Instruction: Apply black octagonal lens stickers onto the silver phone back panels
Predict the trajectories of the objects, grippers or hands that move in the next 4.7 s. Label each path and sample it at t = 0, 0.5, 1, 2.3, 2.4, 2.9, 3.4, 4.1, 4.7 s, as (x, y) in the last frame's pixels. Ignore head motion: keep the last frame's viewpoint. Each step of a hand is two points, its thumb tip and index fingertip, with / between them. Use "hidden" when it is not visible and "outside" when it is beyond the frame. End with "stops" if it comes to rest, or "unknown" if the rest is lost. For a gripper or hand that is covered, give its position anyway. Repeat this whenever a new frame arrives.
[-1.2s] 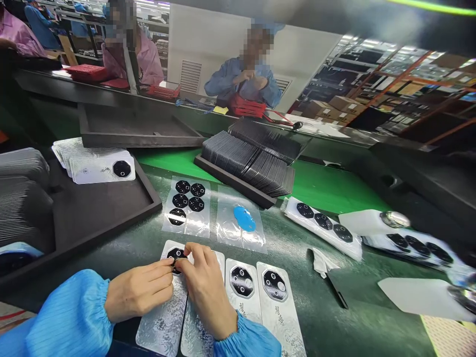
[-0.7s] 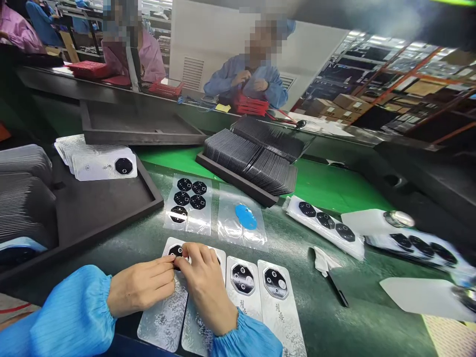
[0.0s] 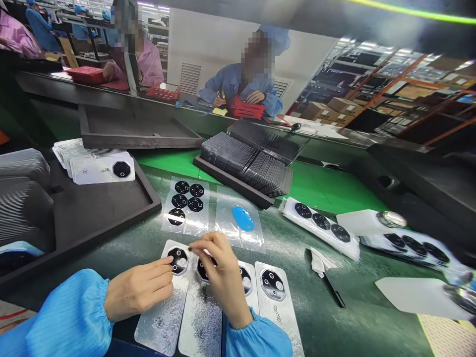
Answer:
left hand: (170, 285)/(168, 291) (161, 275)/(168, 282) (164, 276)/(173, 282) (166, 274)/(167, 283) (165, 273)/(167, 283) (165, 272)/(170, 281) (163, 267)/(171, 277) (182, 241)/(194, 227) (183, 219)/(183, 207)
right hand: (195, 249)/(187, 252) (202, 245)/(202, 248) (198, 246)/(195, 237) (176, 248)/(171, 253) (175, 248)/(171, 255) (176, 248)/(171, 253) (276, 235)/(264, 235) (274, 225)/(274, 219) (300, 261)/(282, 244)

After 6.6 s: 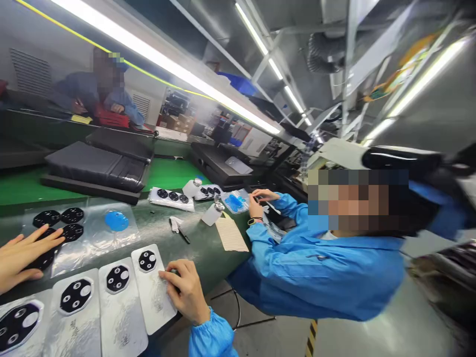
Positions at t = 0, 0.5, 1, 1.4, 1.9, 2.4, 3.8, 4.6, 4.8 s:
black octagonal lens sticker: (41, 258) (41, 258) (41, 258) (41, 258) (25, 275) (25, 276) (160, 242) (166, 242) (165, 243)
right hand: (172, 282)/(159, 275) (168, 276)/(160, 271) (149, 271)/(142, 260) (54, 277)/(45, 263) (46, 284)/(42, 262) (49, 283)/(41, 262) (163, 258)/(160, 241) (164, 254)/(161, 239) (166, 254)/(163, 240)

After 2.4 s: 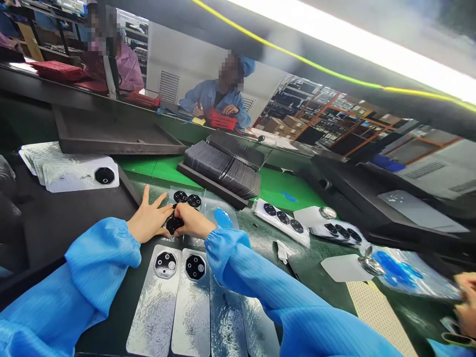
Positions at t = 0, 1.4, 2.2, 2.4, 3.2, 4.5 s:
silver phone back panel: (259, 327) (259, 327) (259, 327) (260, 308) (273, 305) (222, 262)
black octagonal lens sticker: (175, 225) (277, 261) (281, 263) (282, 264) (302, 322) (245, 237)
right hand: (176, 236)/(175, 218) (274, 274)/(271, 253) (275, 270)/(271, 252) (280, 273)/(274, 254) (321, 350)/(277, 305) (242, 243)/(245, 231)

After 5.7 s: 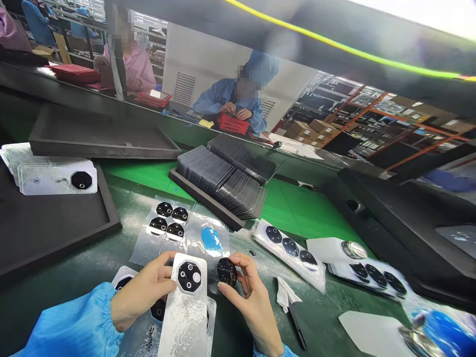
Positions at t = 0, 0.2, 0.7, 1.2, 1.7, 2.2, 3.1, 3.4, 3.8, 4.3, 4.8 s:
silver phone back panel: (185, 308) (186, 311) (187, 317) (186, 320) (185, 319) (181, 324) (176, 326) (176, 327) (174, 326) (168, 321) (166, 318)
black octagonal lens sticker: (227, 273) (223, 277) (195, 286) (195, 287) (195, 286) (194, 289) (192, 289) (192, 290) (191, 289) (186, 282) (183, 280)
left hand: (184, 286)/(189, 257) (184, 289)/(192, 261) (184, 296)/(196, 266) (189, 293)/(197, 264) (190, 293)/(196, 263) (185, 280)/(190, 259) (188, 278)/(189, 263) (189, 279)/(191, 263) (190, 281)/(190, 262) (187, 269)/(186, 256) (183, 266)/(184, 252)
right hand: (222, 280)/(229, 262) (219, 288)/(222, 265) (199, 305)/(195, 274) (196, 305)/(195, 276) (194, 305)/(195, 276) (188, 311)/(197, 281) (180, 302)/(194, 281) (180, 303)/(195, 282) (178, 304)/(194, 282) (204, 282)/(199, 270) (207, 305)/(185, 316)

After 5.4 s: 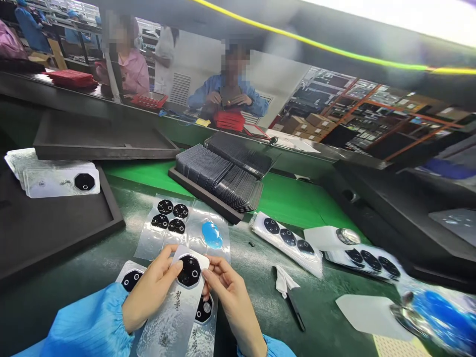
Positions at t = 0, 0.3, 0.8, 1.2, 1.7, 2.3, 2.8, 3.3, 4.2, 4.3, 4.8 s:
silver phone back panel: (176, 305) (172, 310) (177, 332) (179, 347) (154, 271) (58, 181) (64, 183) stops
silver phone back panel: (130, 279) (130, 279) (130, 279) (130, 279) (130, 279) (130, 279) (130, 279) (130, 279) (127, 316) (130, 320) (147, 323)
black octagonal lens sticker: (188, 271) (187, 271) (193, 290) (195, 311) (130, 235) (86, 184) stops
left hand: (187, 259)/(189, 251) (194, 286)/(188, 252) (201, 310)/(197, 271) (197, 326)/(199, 297) (136, 279)/(132, 283) (90, 182)/(92, 173) (112, 235)/(117, 225) (122, 314)/(136, 276) (109, 333)/(129, 269) (113, 335)/(131, 266) (134, 331)/(149, 281)
right hand: (203, 267)/(200, 262) (202, 270)/(200, 269) (216, 295)/(209, 295) (206, 321)/(206, 318) unknown

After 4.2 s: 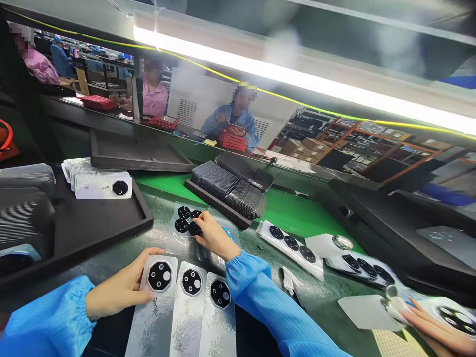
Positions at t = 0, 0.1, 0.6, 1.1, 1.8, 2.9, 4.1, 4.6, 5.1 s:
silver phone back panel: (152, 305) (156, 308) (172, 310) (194, 292) (198, 270) (201, 282) (203, 283) (197, 289) (195, 289)
black octagonal lens sticker: (196, 228) (196, 229) (204, 227) (248, 265) (263, 272) (210, 268) (211, 265) (210, 265) (208, 268)
left hand: (157, 299)/(165, 254) (160, 299)/(166, 252) (178, 296)/(183, 263) (193, 278)/(198, 255) (201, 257)/(198, 243) (206, 272)/(207, 259) (209, 268)/(208, 258) (203, 261)/(203, 256) (202, 260)/(205, 258)
right hand: (198, 236)/(191, 223) (197, 236)/(191, 221) (203, 234)/(200, 220) (249, 273)/(246, 257) (269, 278)/(261, 265) (215, 279)/(215, 256) (215, 276)/(215, 256) (208, 275)/(212, 256) (205, 276)/(212, 260)

